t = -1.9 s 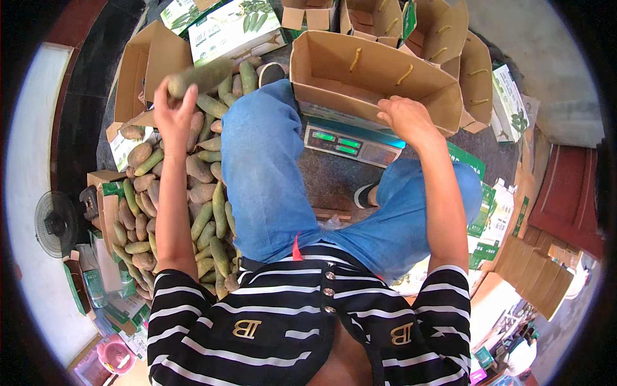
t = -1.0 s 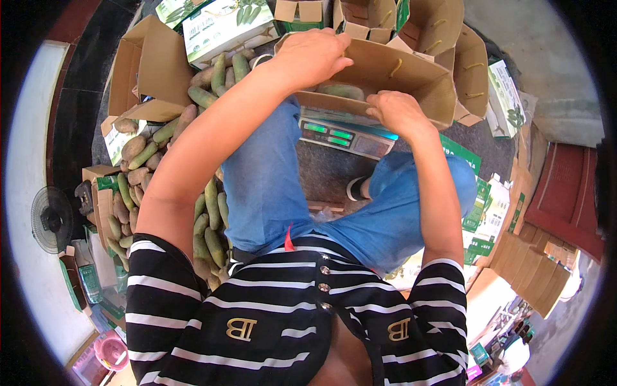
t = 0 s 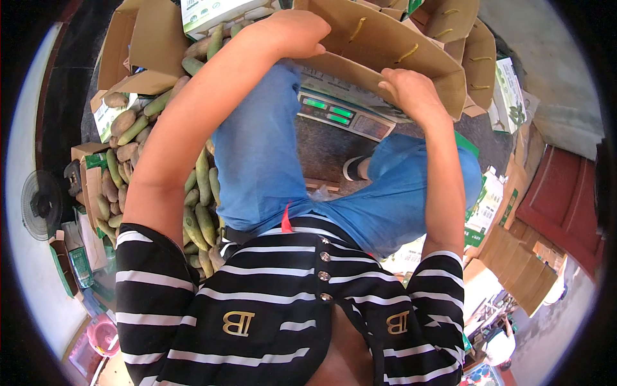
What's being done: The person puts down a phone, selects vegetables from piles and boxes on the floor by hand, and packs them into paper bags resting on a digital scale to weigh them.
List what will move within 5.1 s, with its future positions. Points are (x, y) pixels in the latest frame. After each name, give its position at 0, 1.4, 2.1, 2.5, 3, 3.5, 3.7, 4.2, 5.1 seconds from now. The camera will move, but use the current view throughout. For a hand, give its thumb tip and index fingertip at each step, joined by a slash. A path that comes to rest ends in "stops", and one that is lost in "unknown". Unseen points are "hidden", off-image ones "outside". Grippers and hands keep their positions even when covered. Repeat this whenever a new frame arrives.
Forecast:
brown paper bag with yellow handles: (384, 58) (383, 66) (384, 63) (381, 61) (378, 61) (380, 57) (377, 63) (371, 60) (372, 60)
brown paper bag with yellow handles: hidden (445, 250) (494, 131) stops
left hand: (320, 50)/(313, 40) (331, 75)/(333, 58) (326, 74)/(328, 57) (334, 76)/(335, 60) (337, 77)/(338, 62) (347, 68)/(343, 56) outside (229, 188)/(221, 177) (156, 26)/(135, 23)
right hand: (383, 85)/(390, 80) (427, 248)/(431, 247) (474, 154)/(477, 152) (474, 153)/(477, 150) (439, 88)/(442, 66) (377, 97)/(381, 87) (375, 96)/(380, 86) stops

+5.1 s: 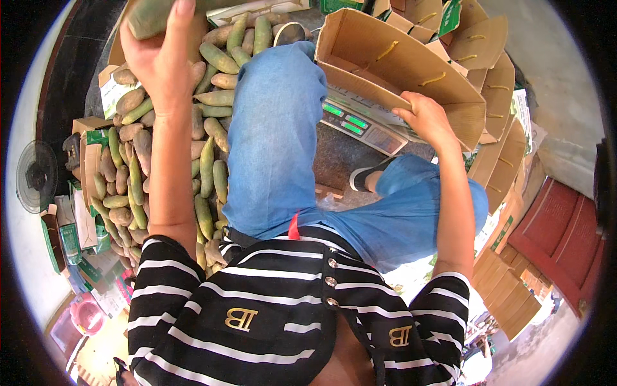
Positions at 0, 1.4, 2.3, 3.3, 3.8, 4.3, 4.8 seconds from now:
long green vegetable: (152, 15) (352, 60) stops
long green vegetable: hidden hidden (189, 202) (408, 81) (390, 87) stops
left hand: (189, 4)/outside (250, 211)/(247, 205) (199, 208)/(184, 210) outside (211, 153)/(204, 148) (212, 209)/(196, 202) (216, 208)/(205, 215)

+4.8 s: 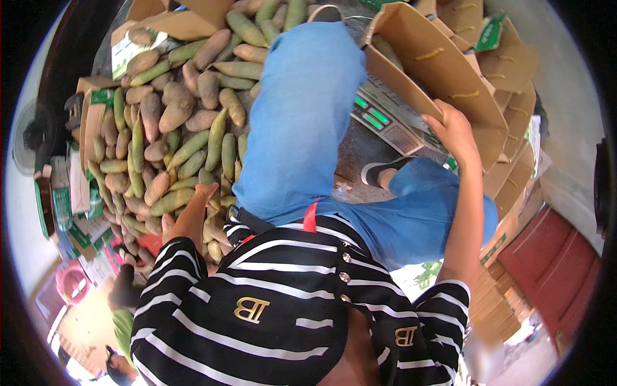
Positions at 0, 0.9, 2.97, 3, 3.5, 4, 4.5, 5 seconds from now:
long green vegetable: (206, 179) (215, 18) (424, 84) stops
long green vegetable: hidden hidden hidden hidden hidden (213, 143) outside (471, 130)
left hand: (218, 183)/(205, 189) (224, 24)/(227, 17) (227, 220)/(220, 210) (226, 221)/(219, 211) (215, 196)/(209, 189) (209, 137)/(208, 126) outside (256, 48)/(263, 45)

